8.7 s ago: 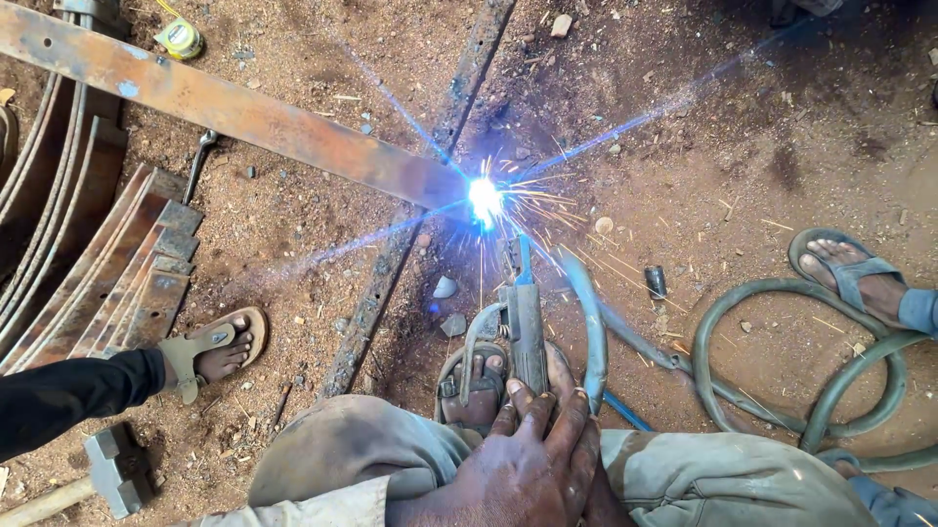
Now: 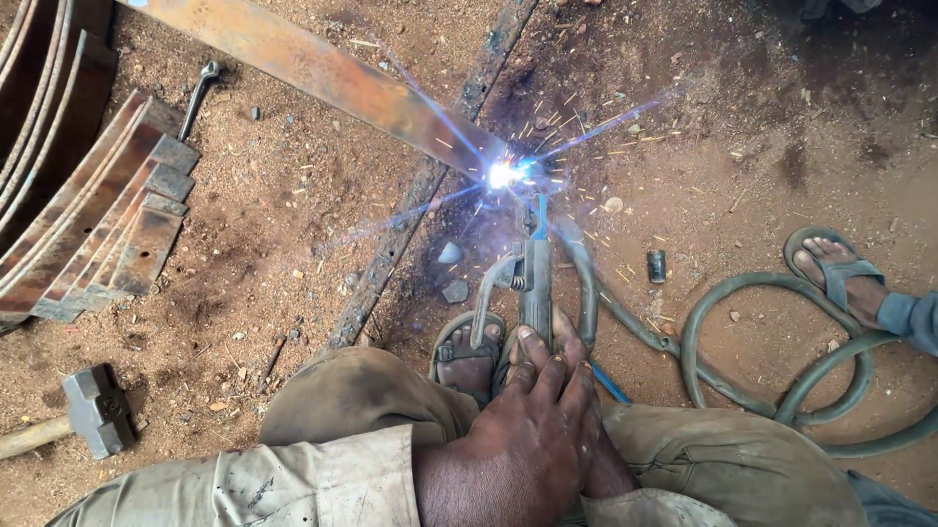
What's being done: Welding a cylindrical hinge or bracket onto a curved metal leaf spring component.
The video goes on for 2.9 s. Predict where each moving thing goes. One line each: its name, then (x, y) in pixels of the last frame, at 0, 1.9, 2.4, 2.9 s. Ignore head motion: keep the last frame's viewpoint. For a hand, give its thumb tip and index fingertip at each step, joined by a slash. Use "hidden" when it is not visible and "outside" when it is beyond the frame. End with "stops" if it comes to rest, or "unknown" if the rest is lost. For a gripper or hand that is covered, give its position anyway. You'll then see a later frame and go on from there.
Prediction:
left hand: (579, 451)/(585, 391) (572, 447)/(577, 389) (569, 433)/(569, 379) (569, 427)/(566, 377)

